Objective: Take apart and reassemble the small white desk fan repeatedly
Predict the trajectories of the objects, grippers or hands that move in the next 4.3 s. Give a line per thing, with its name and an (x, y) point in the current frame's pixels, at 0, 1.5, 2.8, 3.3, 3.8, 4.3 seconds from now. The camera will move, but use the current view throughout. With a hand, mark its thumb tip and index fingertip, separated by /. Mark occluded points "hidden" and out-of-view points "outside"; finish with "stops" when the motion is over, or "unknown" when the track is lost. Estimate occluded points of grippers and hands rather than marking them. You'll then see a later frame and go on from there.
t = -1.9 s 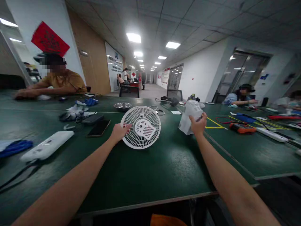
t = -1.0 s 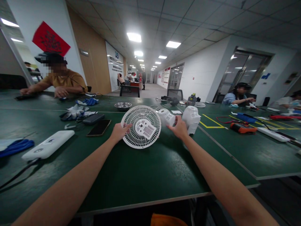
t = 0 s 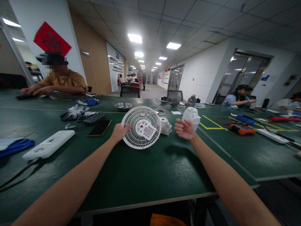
left hand: (132, 125)/(131, 126) (133, 125)/(131, 126) (132, 125)/(131, 126) (132, 125)/(131, 126) (132, 122)/(131, 124) (125, 119)/(134, 128)
right hand: (183, 119)/(183, 124) (177, 123)/(179, 126) (179, 127)/(179, 128) (165, 134)/(165, 134) (156, 127)/(150, 131) (156, 131)/(160, 125)

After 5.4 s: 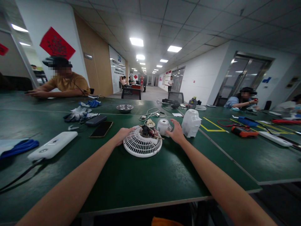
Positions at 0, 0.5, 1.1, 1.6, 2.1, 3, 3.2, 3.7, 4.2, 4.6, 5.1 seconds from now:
white vented motor cover: (164, 127) (168, 125) (167, 121) (150, 124) (149, 128) (148, 129) stops
left hand: (136, 129)/(135, 131) (135, 128)/(134, 131) (135, 128)/(134, 133) (136, 123)/(140, 123) (145, 135)/(144, 126) (145, 138)/(144, 130) (144, 138)/(144, 130) (144, 139)/(144, 129) (145, 140)/(143, 117) (147, 141)/(146, 119) (147, 141)/(146, 119)
right hand: (166, 131)/(170, 120) (171, 126)/(174, 124) (173, 122)/(170, 124) (154, 134)/(158, 120) (154, 135)/(156, 120) (154, 136)/(154, 121) (153, 137)/(154, 120) (152, 138)/(154, 120) (156, 139)/(154, 121) stops

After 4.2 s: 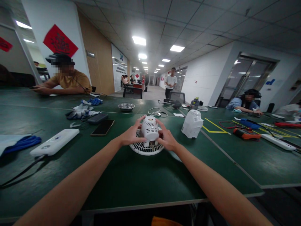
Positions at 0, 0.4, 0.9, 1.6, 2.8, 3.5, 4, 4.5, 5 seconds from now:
white round fan grille with motor: (146, 145) (147, 146) (147, 146) (147, 146) (147, 146) (146, 141) (147, 128) (148, 132) (147, 131)
white vented motor cover: (150, 129) (150, 129) (150, 129) (150, 130) (151, 130) (153, 127) (156, 128) (161, 131) (173, 127)
left hand: (146, 140)/(145, 117) (148, 141)/(148, 119) (148, 141)/(148, 119) (145, 145)/(148, 119) (148, 139)/(150, 119) (136, 124)/(134, 133) (137, 123)/(138, 124) (140, 126)/(138, 127) (139, 127)/(137, 128)
right hand: (157, 139)/(156, 121) (158, 141)/(154, 122) (157, 141)/(154, 121) (156, 143)/(154, 122) (159, 139)/(155, 120) (156, 140)/(161, 119) (162, 127)/(153, 130) (163, 127)/(162, 123) (175, 128)/(177, 121)

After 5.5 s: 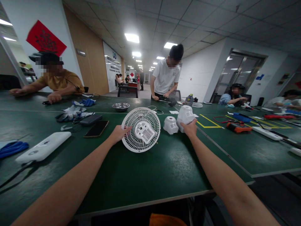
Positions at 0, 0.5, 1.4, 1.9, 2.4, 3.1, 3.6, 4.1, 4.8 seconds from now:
stack of white motor covers: (186, 118) (185, 118) (173, 116) (188, 116) (190, 113) (190, 113) (186, 119) (187, 119) (189, 118)
white vented motor cover: hidden hidden hidden hidden hidden hidden (190, 109) (183, 110) (172, 111)
right hand: (182, 123)/(193, 118) (181, 122)/(191, 118) (170, 118)/(182, 113) (186, 118)/(199, 114) (187, 109)/(173, 107) (178, 115)/(173, 111) (190, 115)/(198, 106) unknown

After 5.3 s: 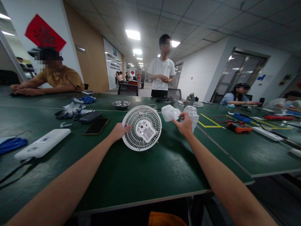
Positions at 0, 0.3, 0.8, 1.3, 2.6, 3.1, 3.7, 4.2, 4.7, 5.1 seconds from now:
white round fan grille with motor: (142, 128) (142, 128) (142, 128) (142, 128) (142, 128) (142, 128) (145, 125) (142, 138) stops
white vented motor cover: (170, 113) (170, 113) (169, 115) (169, 115) (166, 122) (165, 120) (165, 120) (165, 120) (164, 122) (166, 121)
left hand: (133, 126)/(131, 127) (133, 126)/(131, 127) (133, 126)/(131, 128) (133, 125)/(131, 128) (132, 126)/(131, 127) (133, 125)/(132, 127) (122, 115)/(133, 123) (134, 125)/(133, 124) stops
right hand: (174, 119)/(180, 115) (174, 120)/(180, 116) (173, 120)/(179, 116) (174, 120)/(179, 116) (167, 126)/(171, 119) (155, 127)/(147, 136) (158, 125)/(161, 124) (155, 133)/(157, 124) (165, 128)/(168, 117) (169, 122)/(169, 118)

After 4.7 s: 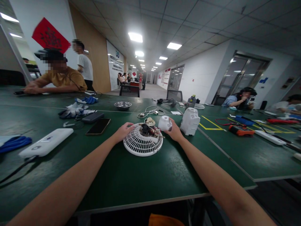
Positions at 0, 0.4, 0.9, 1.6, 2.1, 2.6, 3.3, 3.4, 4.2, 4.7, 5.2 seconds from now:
white round fan grille with motor: (143, 140) (143, 140) (143, 140) (143, 141) (143, 143) (142, 146) (142, 147) (142, 147) (146, 146) stops
white vented motor cover: (165, 124) (167, 122) (163, 121) (147, 126) (150, 126) (148, 127) (148, 128) (148, 128) (149, 129) (149, 129) (152, 126)
left hand: (135, 126)/(134, 125) (136, 126)/(134, 125) (136, 126)/(135, 125) (136, 126)/(134, 125) (142, 129)/(143, 123) (145, 135)/(143, 130) (145, 137)/(144, 130) (145, 138)/(144, 130) (149, 141)/(148, 117) (147, 142)/(147, 118) (146, 133)/(145, 117)
right hand: (166, 130)/(169, 119) (171, 124)/(170, 120) (165, 129)/(166, 118) (152, 133)/(155, 117) (155, 133)/(158, 116) (154, 135)/(156, 117) (153, 138)/(156, 116) (153, 138)/(156, 116) (157, 140)/(154, 120) (156, 141)/(153, 121) (155, 135)/(158, 116)

